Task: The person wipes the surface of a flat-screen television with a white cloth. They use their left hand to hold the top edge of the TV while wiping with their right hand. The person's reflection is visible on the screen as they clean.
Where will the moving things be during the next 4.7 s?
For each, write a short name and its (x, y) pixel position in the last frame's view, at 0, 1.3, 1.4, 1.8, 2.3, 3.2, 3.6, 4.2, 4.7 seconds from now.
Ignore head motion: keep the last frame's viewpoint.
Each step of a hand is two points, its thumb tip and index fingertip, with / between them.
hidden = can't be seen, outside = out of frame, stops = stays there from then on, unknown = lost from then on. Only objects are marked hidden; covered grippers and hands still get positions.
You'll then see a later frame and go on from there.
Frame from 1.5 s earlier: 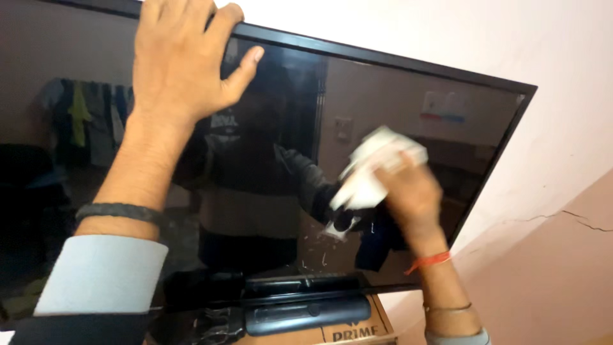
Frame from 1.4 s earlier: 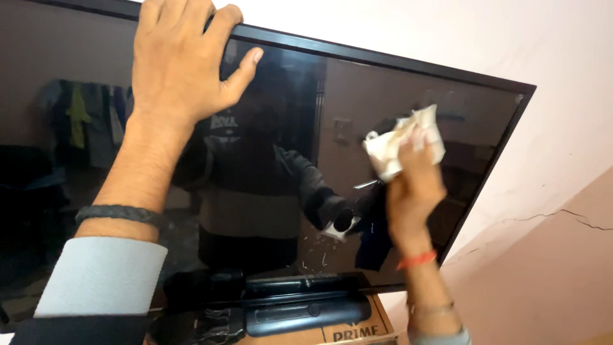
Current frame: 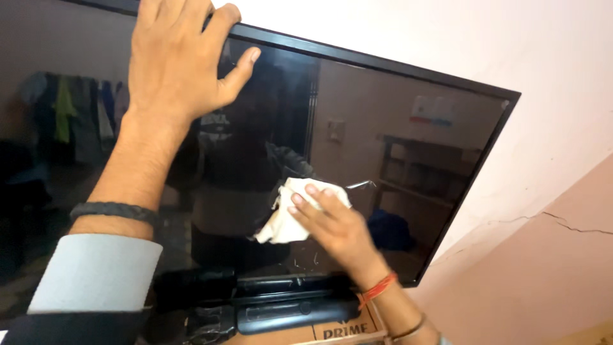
white cloth: (297, 209) (371, 126) (346, 178) (403, 116) (419, 114) (392, 189) (419, 144) (360, 152) (323, 169)
left hand: (239, 59)/(224, 27) (237, 62)/(222, 31) (235, 61)/(220, 30) (234, 59)/(218, 33) (234, 62)/(224, 28) (232, 63)/(213, 36) (234, 60)/(212, 40) (231, 61)/(215, 32) (237, 62)/(227, 27)
right hand: (316, 216)/(301, 204) (316, 171)/(374, 128) (288, 229)/(351, 174) (335, 164)/(404, 113) (349, 159)/(418, 112) (338, 224)/(399, 176) (356, 192)/(419, 145) (301, 229)/(367, 152) (263, 235)/(329, 170)

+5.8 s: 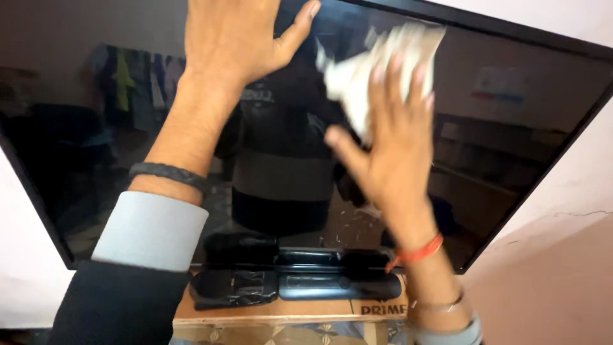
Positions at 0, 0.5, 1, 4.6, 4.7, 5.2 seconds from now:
white cloth: (380, 77) (491, 77) (475, 216) (303, 41) (370, 19) (352, 18)
right hand: (330, 138)/(377, 79) (468, 106)/(498, 74) (451, 227)/(470, 209) (305, 92)/(310, 45) (367, 66)/(388, 14) (337, 77)/(350, 30)

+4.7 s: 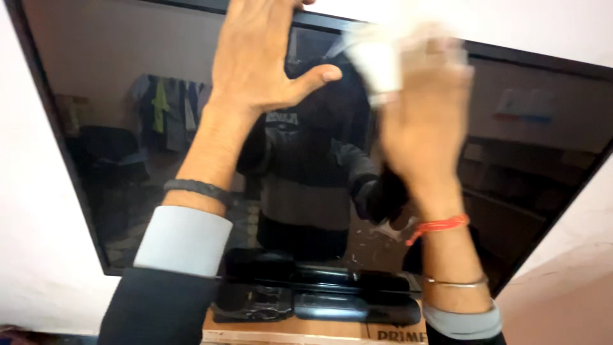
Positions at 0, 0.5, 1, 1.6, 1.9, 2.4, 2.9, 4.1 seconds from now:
white cloth: (388, 53) (371, 53) (350, 122) (325, 68) (334, 62) (311, 63) (306, 42) hidden
left hand: (333, 76)/(295, 8) (339, 77)/(302, 9) (332, 61)/(304, 13) (341, 83)/(311, 11) (336, 50)/outside (400, 15)/outside (336, 44)/outside unknown
right hand: (385, 95)/(404, 48) (356, 104)/(369, 63) (347, 152)/(356, 117) (331, 107)/(349, 35) (448, 54)/(462, 35) (453, 53)/(466, 38) (452, 58)/(465, 43) (482, 67)/(473, 53)

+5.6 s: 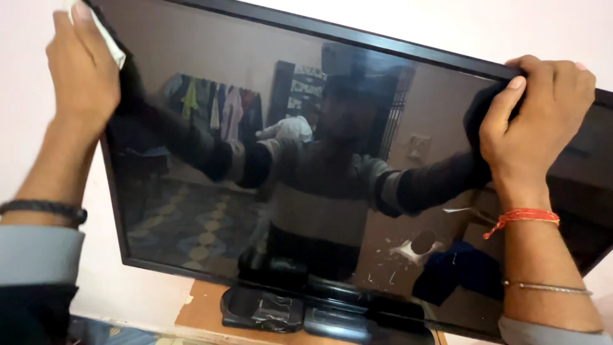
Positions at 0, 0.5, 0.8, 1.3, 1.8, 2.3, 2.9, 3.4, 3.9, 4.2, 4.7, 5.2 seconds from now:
white cloth: (103, 36) (116, 176) (100, 27) (120, 176) (114, 106) (138, 57) (141, 172) (139, 168) (134, 18) (142, 189) (126, 25) (141, 171)
left hand: (84, 24)/(89, 39) (111, 167)/(108, 162) (73, 13)/(81, 23) (111, 160)/(112, 160) (103, 97)/(103, 103) (130, 45)/(118, 54) (131, 162)/(131, 157) (127, 154)/(133, 159) (111, 3)/(115, 20) (133, 172)/(141, 179) (107, 9)/(117, 24) (129, 158)/(133, 161)
right hand: (520, 102)/(514, 85) (523, 99)/(518, 82) (522, 100)/(516, 82) (522, 100)/(515, 85) (525, 99)/(511, 86) (486, 82)/(508, 86) (482, 91)/(500, 93) (492, 91)/(508, 81) (489, 85)/(505, 82) (494, 86)/(505, 80) (488, 89)/(503, 90) (491, 88)/(506, 84)

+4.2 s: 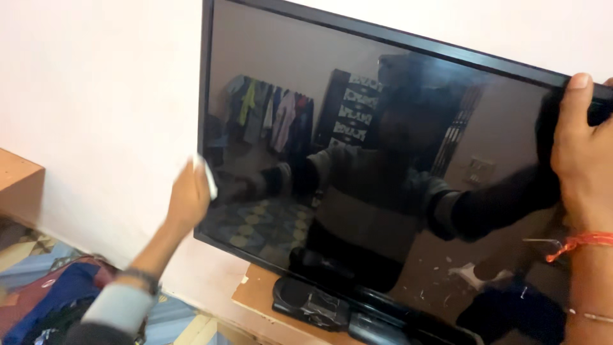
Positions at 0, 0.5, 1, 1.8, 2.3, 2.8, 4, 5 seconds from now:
white cloth: (206, 176) (215, 32) (206, 160) (210, 172) (203, 106) (215, 90) hidden (368, 74)
left hand: (201, 160)/(205, 168) (204, 19)/(208, 31) (199, 147)/(200, 151) (201, 157)/(201, 156) (192, 98)/(197, 106) (203, 73)/(207, 84) unknown
right hand: (577, 106)/(591, 100) (569, 108)/(588, 110) (573, 107)/(592, 104) (577, 106)/(573, 118) (575, 115)/(591, 106) (577, 110)/(595, 111) (585, 109)/(600, 102) (576, 107)/(598, 109)

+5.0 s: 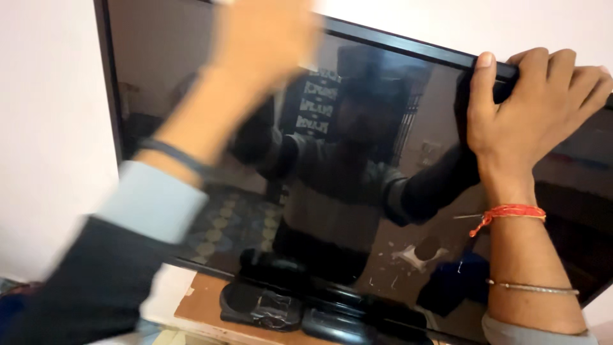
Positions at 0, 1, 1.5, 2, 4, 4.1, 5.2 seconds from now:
white cloth: (306, 59) (305, 45) (361, 64) (283, 44) hidden hidden (144, 172)
left hand: (298, 19)/(288, 23) (319, 43)/(310, 29) (374, 49)/(363, 25) (280, 21)/(269, 15) unknown
right hand: (497, 87)/(515, 89) (513, 84)/(518, 89) (523, 82)/(518, 89) (517, 82)/(518, 86) (530, 77)/(515, 60) (522, 73)/(497, 86) (513, 83)/(496, 69)

